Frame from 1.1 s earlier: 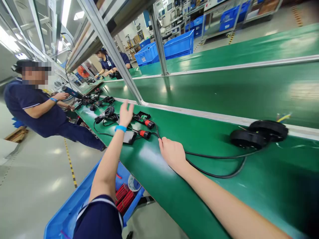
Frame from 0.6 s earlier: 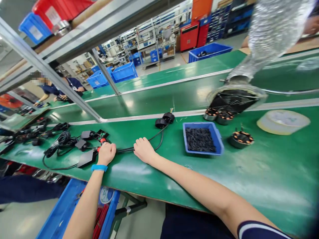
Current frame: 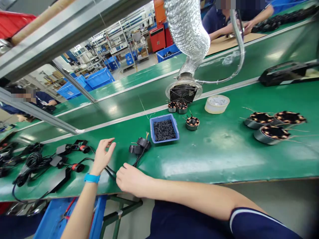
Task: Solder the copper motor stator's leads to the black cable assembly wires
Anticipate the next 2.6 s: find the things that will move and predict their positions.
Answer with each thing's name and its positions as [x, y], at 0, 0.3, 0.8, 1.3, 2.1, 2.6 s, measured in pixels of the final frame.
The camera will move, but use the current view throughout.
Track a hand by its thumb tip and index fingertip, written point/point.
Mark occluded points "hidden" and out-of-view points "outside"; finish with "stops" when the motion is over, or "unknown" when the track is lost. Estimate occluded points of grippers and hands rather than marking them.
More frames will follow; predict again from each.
black cable assembly with round housing: [135, 149] [143, 155] [148, 158] stops
black cable assembly with round housing: [144, 143] [153, 150] [162, 162] stops
small blue tray of black sleeves: [164, 129] [164, 129] [164, 129] [163, 126] [152, 124] [152, 124]
copper motor stator: [272, 134] [272, 134] [272, 134] [271, 128] [194, 147] [189, 149]
left hand: [115, 143]/[115, 139] [143, 147]/[145, 145] [153, 134]/[154, 135] [157, 127]/[157, 126] [179, 144]/[178, 141] [178, 140]/[177, 136]
right hand: [122, 183]/[122, 182] [168, 164]/[163, 164] [200, 128]/[196, 128] [264, 133]/[274, 127] [203, 149]/[196, 148] [184, 154]/[190, 138]

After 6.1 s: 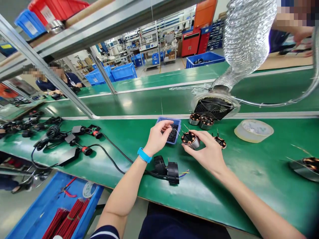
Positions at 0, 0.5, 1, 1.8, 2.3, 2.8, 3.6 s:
copper motor stator: [190, 140] [190, 141] [190, 141] [189, 141] [186, 140] [185, 142] [183, 143]
left hand: [171, 128]/[174, 123] [170, 129]/[174, 124] [170, 129]/[174, 124] [179, 134]/[179, 129] [171, 127]/[171, 125] [172, 126]/[176, 126] [176, 131]/[178, 129]
right hand: [186, 142]/[189, 132] [186, 143]/[187, 133] [186, 144]/[187, 133] [185, 144]/[187, 133] [180, 143]/[183, 133] [180, 145]/[182, 134] [180, 147]/[180, 135]

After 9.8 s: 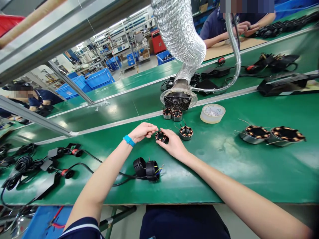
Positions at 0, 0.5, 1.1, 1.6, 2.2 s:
copper motor stator: [161, 137] [161, 137] [167, 119] stops
copper motor stator: [186, 133] [186, 133] [181, 139] [171, 140] [167, 141]
left hand: [161, 127]/[157, 131] [162, 145]/[162, 134] [170, 128]/[164, 135] [166, 135]/[163, 143] [165, 128]/[161, 136]
right hand: [158, 141]/[158, 129] [182, 142]/[187, 128] [176, 142]/[177, 133] [165, 145]/[165, 136] [165, 146]/[163, 136]

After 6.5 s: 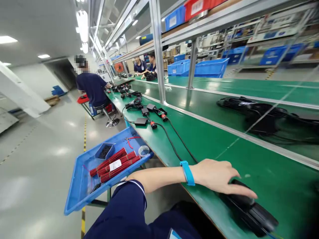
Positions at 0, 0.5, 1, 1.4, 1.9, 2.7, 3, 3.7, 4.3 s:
black cable assembly with round housing: [239, 194] [261, 184] [255, 169] [247, 190] [261, 171] [257, 190] [260, 183] [266, 167] [290, 185]
black cable assembly with round housing: [260, 219] [283, 210] [286, 190] [259, 217] [306, 202] [277, 220] stops
thin silver solder wire: [239, 136] [239, 136] [239, 136] [239, 136] [239, 136] [239, 136] outside outside [301, 136]
left hand: [258, 199]/[240, 188] [269, 194]/[262, 185] [274, 183]/[259, 161] [271, 209]/[258, 193] [281, 165]/[269, 169] [273, 207]/[280, 203] [275, 203]/[263, 203] [295, 175]/[277, 176] [292, 178]/[286, 174]

